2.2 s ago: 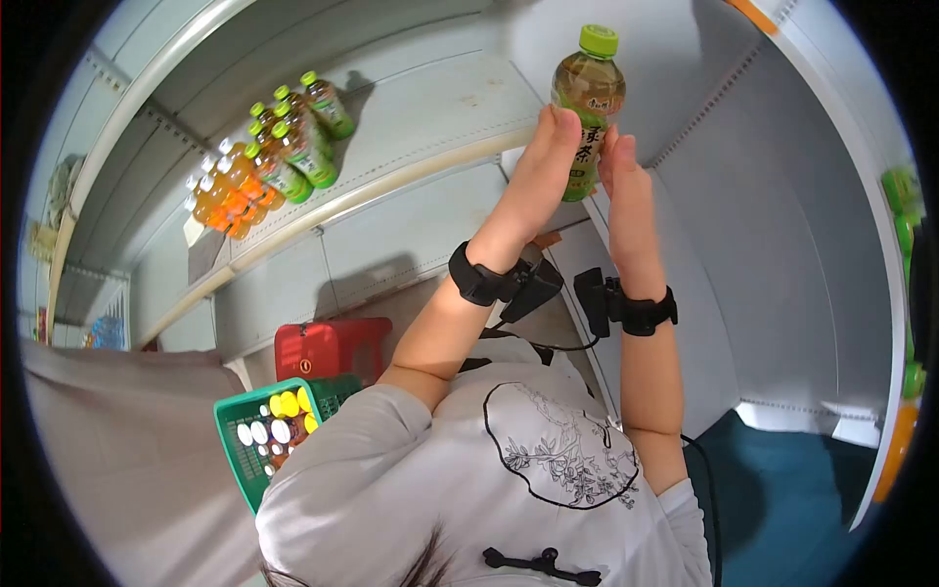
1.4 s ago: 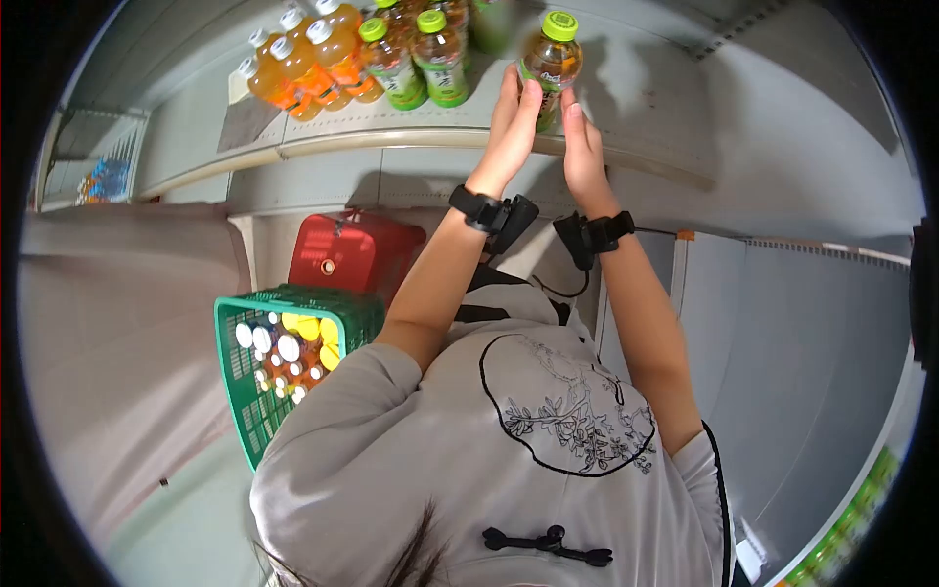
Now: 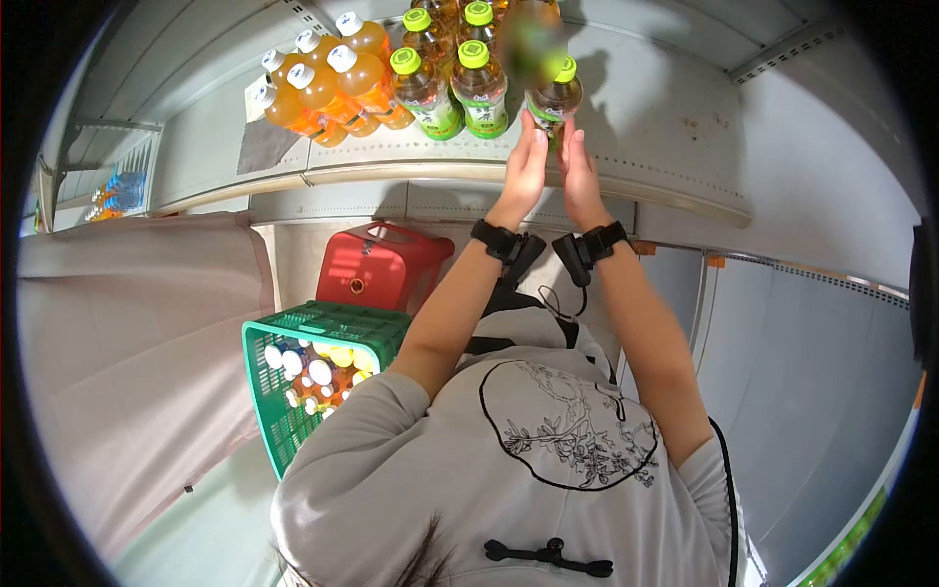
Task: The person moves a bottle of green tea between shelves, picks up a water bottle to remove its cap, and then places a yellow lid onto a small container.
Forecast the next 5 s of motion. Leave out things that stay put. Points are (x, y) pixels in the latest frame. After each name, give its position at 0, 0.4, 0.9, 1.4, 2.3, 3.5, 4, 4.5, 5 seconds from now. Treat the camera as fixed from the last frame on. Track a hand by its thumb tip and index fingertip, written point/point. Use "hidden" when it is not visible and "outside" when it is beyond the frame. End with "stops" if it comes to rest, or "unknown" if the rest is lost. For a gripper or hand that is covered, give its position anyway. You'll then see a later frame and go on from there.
green tea bottle: (553, 97) (543, 69) (539, 56) stops
left hand: (538, 134)/(533, 114) (539, 98)/(535, 82) (536, 80)/(533, 64) (529, 81)/(523, 73) (687, 205)/(672, 173) (791, 524)/(795, 498) unknown
right hand: (581, 129)/(564, 115) (574, 97)/(555, 91) (575, 87)/(554, 80) (573, 79)/(552, 75) (749, 259)/(726, 225) (765, 559)/(778, 526) unknown

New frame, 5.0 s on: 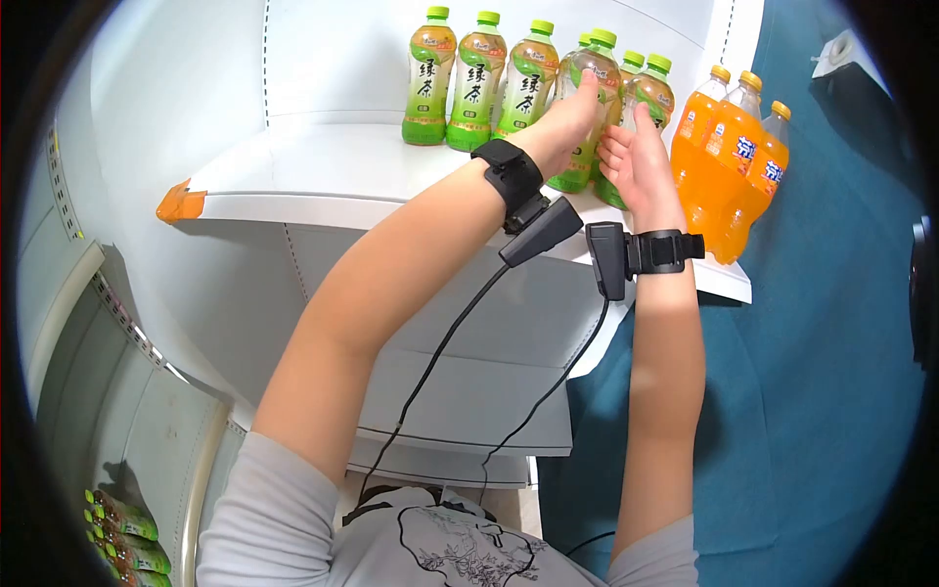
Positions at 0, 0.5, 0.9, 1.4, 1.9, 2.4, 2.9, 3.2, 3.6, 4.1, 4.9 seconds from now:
green tea bottle: (584, 110) (582, 109) (574, 90) (204, 256) (145, 435) (129, 496) (136, 524) (140, 530) stops
left hand: (593, 77)/(589, 108) (588, 66)/(602, 100) (571, 61)/(562, 109) (153, 335)/(239, 256) (146, 489)/(145, 458) (129, 528)/(132, 518) (137, 549)/(140, 543) stops
right hand: (642, 103)/(605, 133) (639, 99)/(588, 117) (650, 128)/(584, 127) (317, 255)/(277, 246) (165, 446)/(163, 447) (137, 492)/(146, 510) (134, 515)/(145, 523) stops

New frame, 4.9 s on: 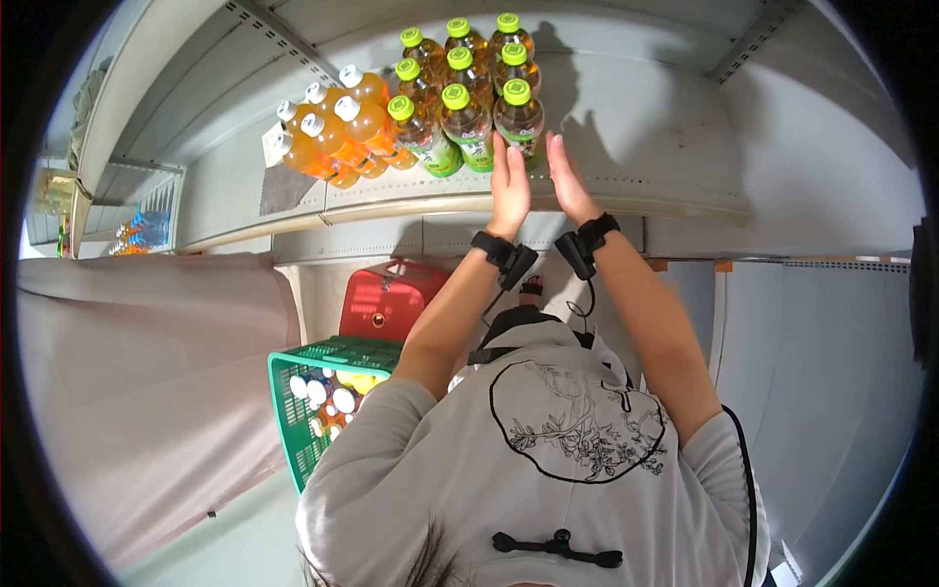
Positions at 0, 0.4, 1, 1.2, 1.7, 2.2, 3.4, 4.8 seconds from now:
left hand: (512, 154)/(495, 137) (540, 178)/(526, 160) (688, 250)/(682, 224) (750, 313)/(743, 283) (795, 437)/(795, 412) unknown
right hand: (560, 137)/(542, 136) (608, 168)/(590, 161) (768, 290)/(742, 255) (808, 352)/(790, 311) (802, 488)/(803, 452) unknown

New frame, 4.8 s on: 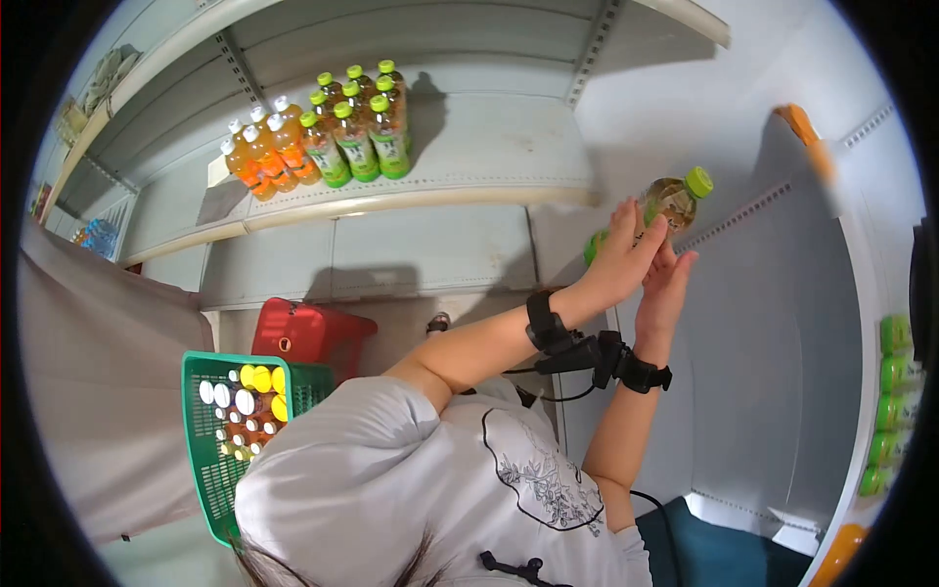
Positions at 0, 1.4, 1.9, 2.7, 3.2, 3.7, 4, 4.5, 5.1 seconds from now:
green tea bottle: (656, 214) (430, 114) (430, 98) (428, 92) (422, 100) stops
left hand: (657, 222)/(632, 206) (419, 113)/(417, 110) (418, 100)/(424, 100) (417, 97)/(428, 99) (416, 103)/(430, 105) (425, 112)/(425, 118) (500, 151)/(500, 159) (680, 233)/(677, 240) unknown

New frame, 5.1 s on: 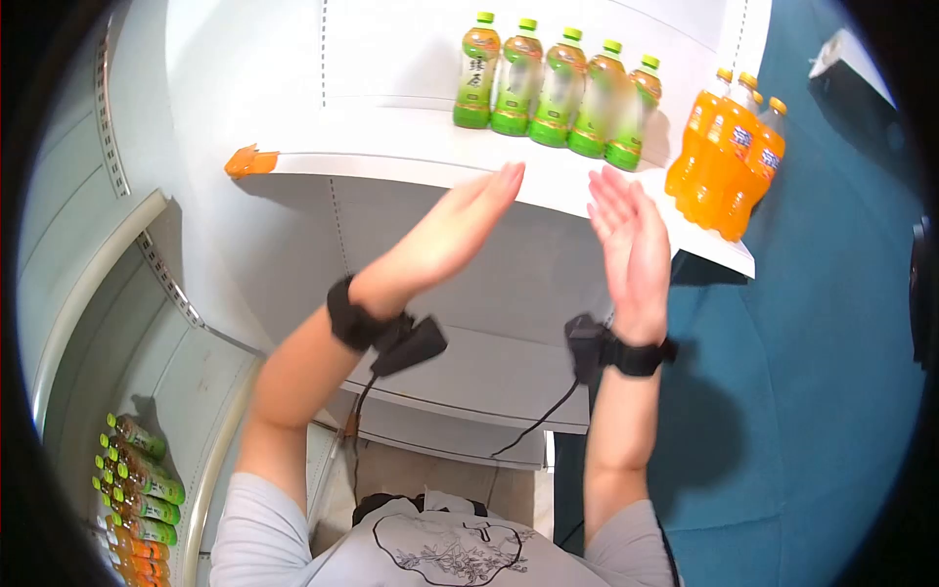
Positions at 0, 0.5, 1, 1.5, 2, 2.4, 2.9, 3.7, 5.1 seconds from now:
green tea bottle: (634, 114) (634, 114) (634, 114) (637, 109) (636, 105) (622, 90) (352, 124) (172, 406) (146, 440)
left hand: (512, 169)/(520, 170) (654, 95)/(647, 112) (651, 91)/(642, 110) (648, 87)/(654, 111) (648, 67)/(670, 99) (630, 66)/(640, 93) (322, 145)/(366, 137) (176, 414)/(169, 422) (143, 452)/(146, 451)
right hand: (638, 183)/(606, 172) (674, 121)/(661, 135) (672, 101)/(660, 123) (671, 100)/(642, 112) (682, 87)/(646, 99) (687, 101)/(638, 92) (447, 116)/(394, 115) (174, 388)/(169, 393) (148, 423)/(150, 437)

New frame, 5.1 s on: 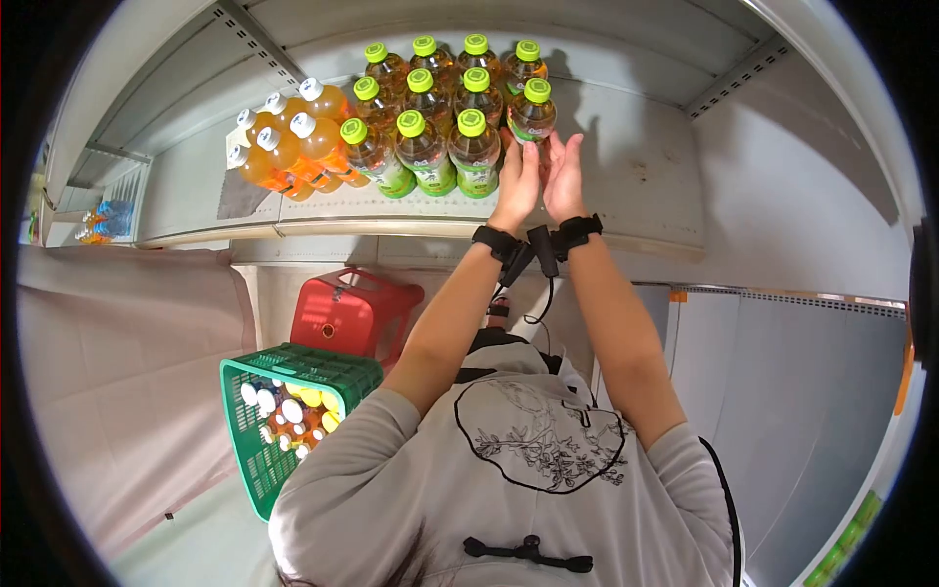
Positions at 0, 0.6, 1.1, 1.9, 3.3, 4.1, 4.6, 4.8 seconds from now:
left hand: (529, 144)/(521, 131) (532, 152)/(522, 139) (532, 148)/(527, 137) (702, 339)/(696, 305) unknown
right hand: (579, 136)/(543, 126) (577, 133)/(537, 123) (569, 136)/(537, 133) (745, 376)/(732, 346) unknown

